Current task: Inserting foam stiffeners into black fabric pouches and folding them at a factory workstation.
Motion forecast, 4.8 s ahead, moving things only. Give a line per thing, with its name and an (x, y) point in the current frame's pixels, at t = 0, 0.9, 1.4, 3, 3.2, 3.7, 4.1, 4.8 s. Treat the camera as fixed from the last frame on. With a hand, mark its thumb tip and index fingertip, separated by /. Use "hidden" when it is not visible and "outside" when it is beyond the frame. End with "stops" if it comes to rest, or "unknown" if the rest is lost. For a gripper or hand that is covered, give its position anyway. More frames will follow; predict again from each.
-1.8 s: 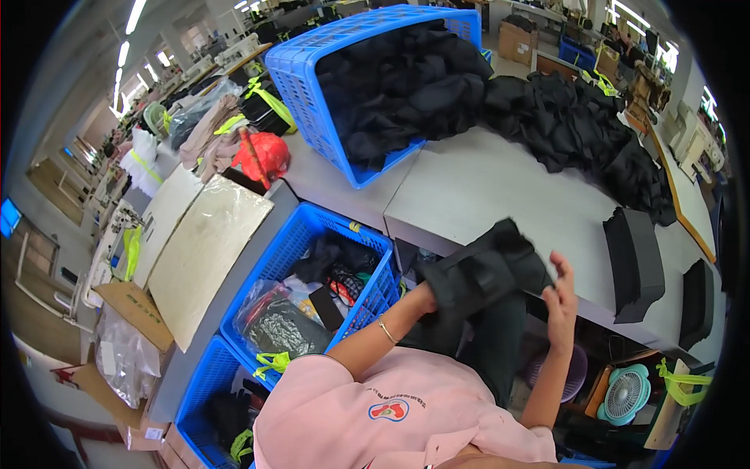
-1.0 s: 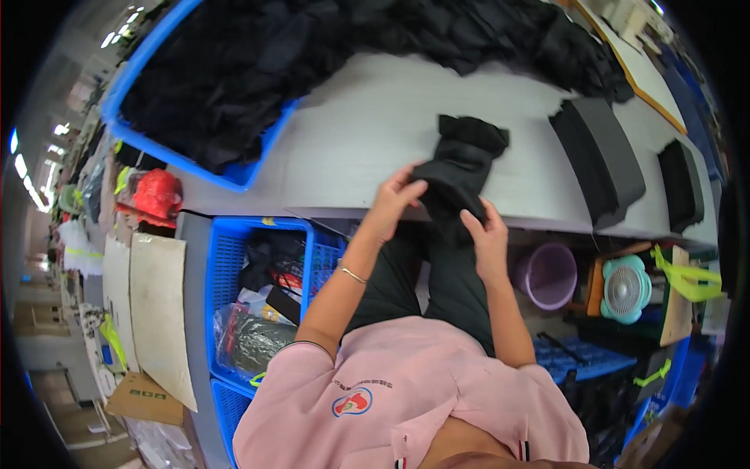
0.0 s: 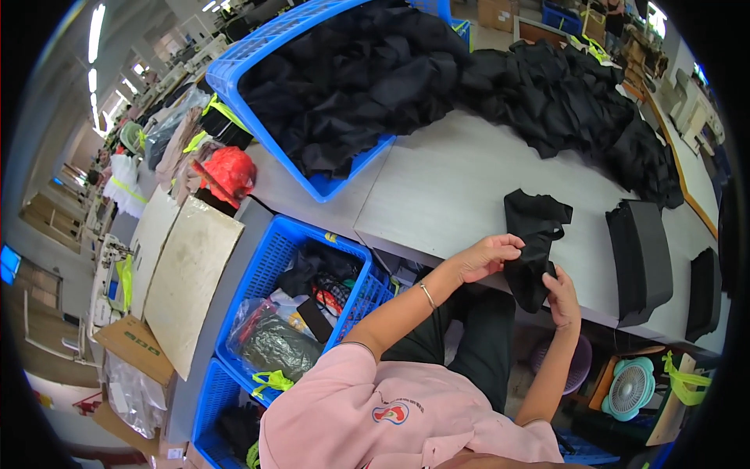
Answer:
black fabric pouch: (532, 244) (527, 229) (526, 224) (520, 226) (520, 226) (534, 228) (549, 258) (549, 269)
left hand: (517, 257)/(522, 245) (500, 249)/(498, 233) (488, 243)/(499, 211) (531, 331)/(535, 329) (514, 314)/(518, 301) (511, 276)/(534, 266) (496, 318)/(514, 284) (510, 316)/(532, 285)
right hand: (544, 275)/(540, 264) (544, 267)/(555, 256) (577, 264)/(595, 251) (525, 367)/(537, 355) (526, 360)/(534, 343) (523, 310)/(529, 297) (554, 279)/(546, 269) (554, 291)/(542, 275)

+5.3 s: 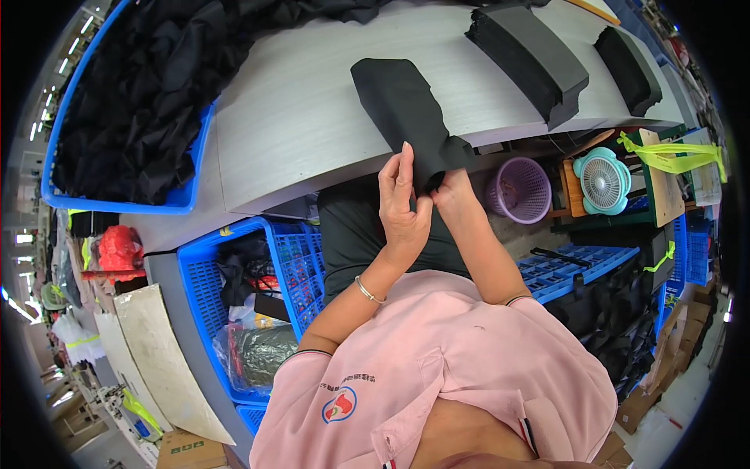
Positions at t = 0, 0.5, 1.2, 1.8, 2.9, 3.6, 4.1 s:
black fabric pouch: (410, 121) (427, 93) (415, 100) (399, 97) (403, 138) (551, 208) (623, 391)
left hand: (415, 192)/(407, 145) (399, 179)/(385, 146) (398, 168)/(405, 165) (387, 170)/(374, 160) (401, 113)/(391, 79) (339, 103)/(325, 89) (348, 115)/(339, 102)
right hand: (437, 127)/(418, 127) (443, 126)/(434, 115) (401, 154)/(401, 137) (384, 146)/(384, 139) (426, 202)/(437, 176) (551, 251)/(553, 245) (613, 392)/(601, 407)

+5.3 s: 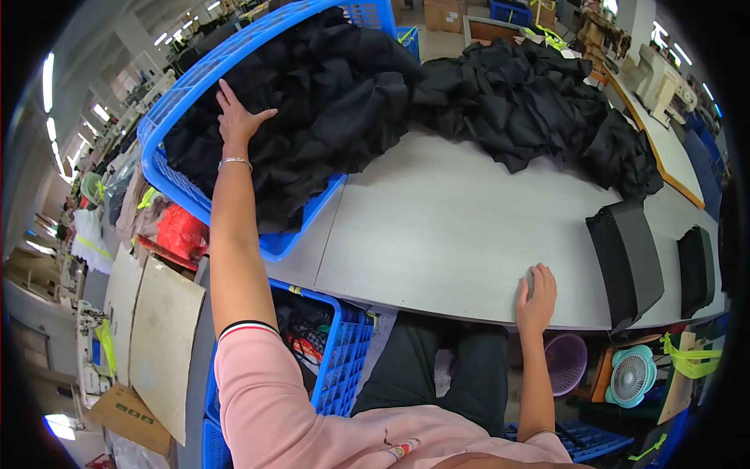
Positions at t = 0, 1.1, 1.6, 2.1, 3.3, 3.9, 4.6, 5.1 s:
pile of black fabric pouches: (299, 117) (302, 138) (317, 156) (316, 166) stops
black fabric pouch: hidden hidden hidden hidden (401, 103) (454, 206) (514, 301) (541, 356)
left hand: (272, 106)/(219, 81) (234, 82)/(207, 77) (320, 166)/(329, 147) (332, 152)/(337, 110) (371, 108)/(373, 97) (417, 216)/(425, 221) (507, 328)/(516, 322) (522, 427)/(526, 423)
right hand: (527, 282)/(536, 270) (522, 282)/(531, 267) (524, 282)/(534, 267) (526, 280)/(536, 266) (523, 277)/(533, 264) (521, 279)/(533, 266) (523, 342)/(529, 334) (555, 283)/(550, 274)

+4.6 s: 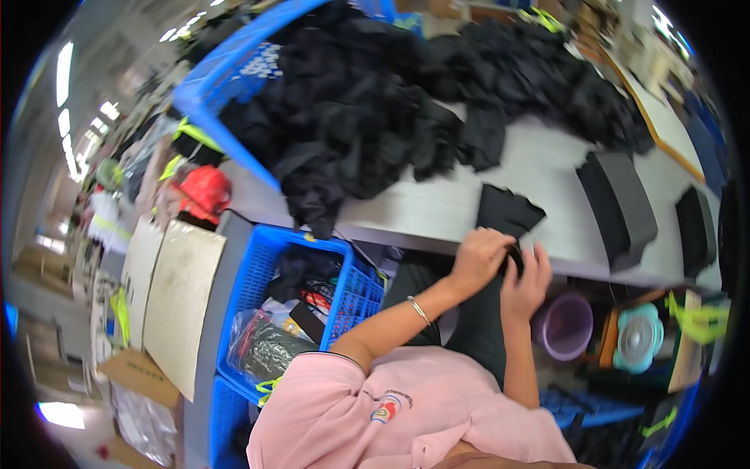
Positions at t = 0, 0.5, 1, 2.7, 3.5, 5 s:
black fabric pouch: (506, 220) (541, 285) (515, 250) (469, 344) (433, 300) (467, 235)
left hand: (503, 248)/(510, 240) (528, 353)/(532, 348) (501, 238)/(504, 237) unknown
right hand: (519, 261)/(523, 250) (550, 222)/(545, 215) (510, 259)/(506, 242) (406, 319)/(401, 311) (473, 292)/(469, 285) (528, 240)/(524, 242)

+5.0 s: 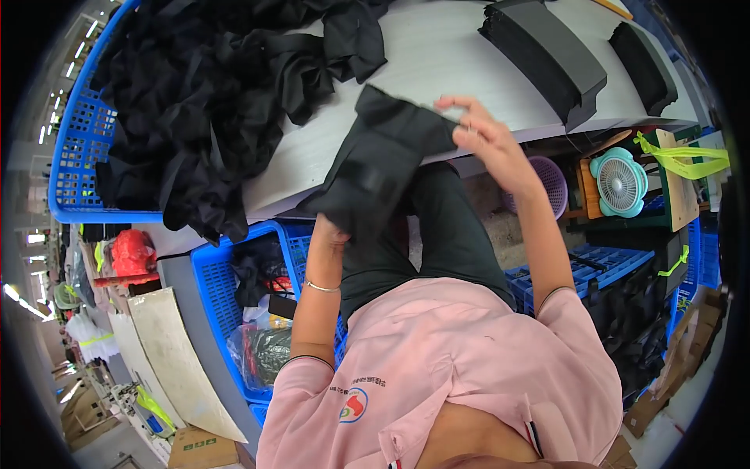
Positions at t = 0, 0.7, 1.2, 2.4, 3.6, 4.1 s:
black fabric pouch: (377, 162) (415, 113) (423, 113) (430, 87) (426, 87) (416, 95)
dark foam stiffener sheet: hidden hidden hidden hidden (558, 41) (481, 199)
right hand: (455, 137)/(451, 139) (424, 160)/(432, 149) (434, 154)/(439, 146) (442, 140)/(442, 122) (560, 80)/(561, 75) (478, 246)/(479, 238)

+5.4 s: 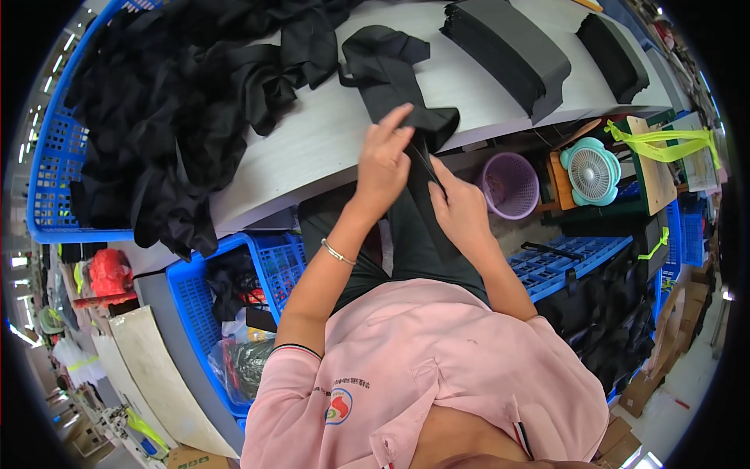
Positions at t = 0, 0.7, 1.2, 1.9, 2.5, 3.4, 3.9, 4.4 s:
black fabric pouch: (393, 84) (426, 116) (421, 129) (438, 122) (418, 108) (410, 135) (412, 199) (454, 232)
left hand: (397, 150)/(410, 132) (403, 197)/(381, 151) (412, 209)/(416, 168) (387, 199)/(382, 165) (407, 196)/(416, 198) (373, 210)/(371, 198) (381, 207)/(381, 194) (407, 217)/(417, 213)
right hand: (434, 185)/(433, 164) (434, 149)/(426, 137) (440, 158)/(424, 144) (438, 157)/(430, 144) (402, 176)/(399, 157) (393, 203)/(401, 195) (452, 205)/(452, 198) (487, 221)/(478, 215)

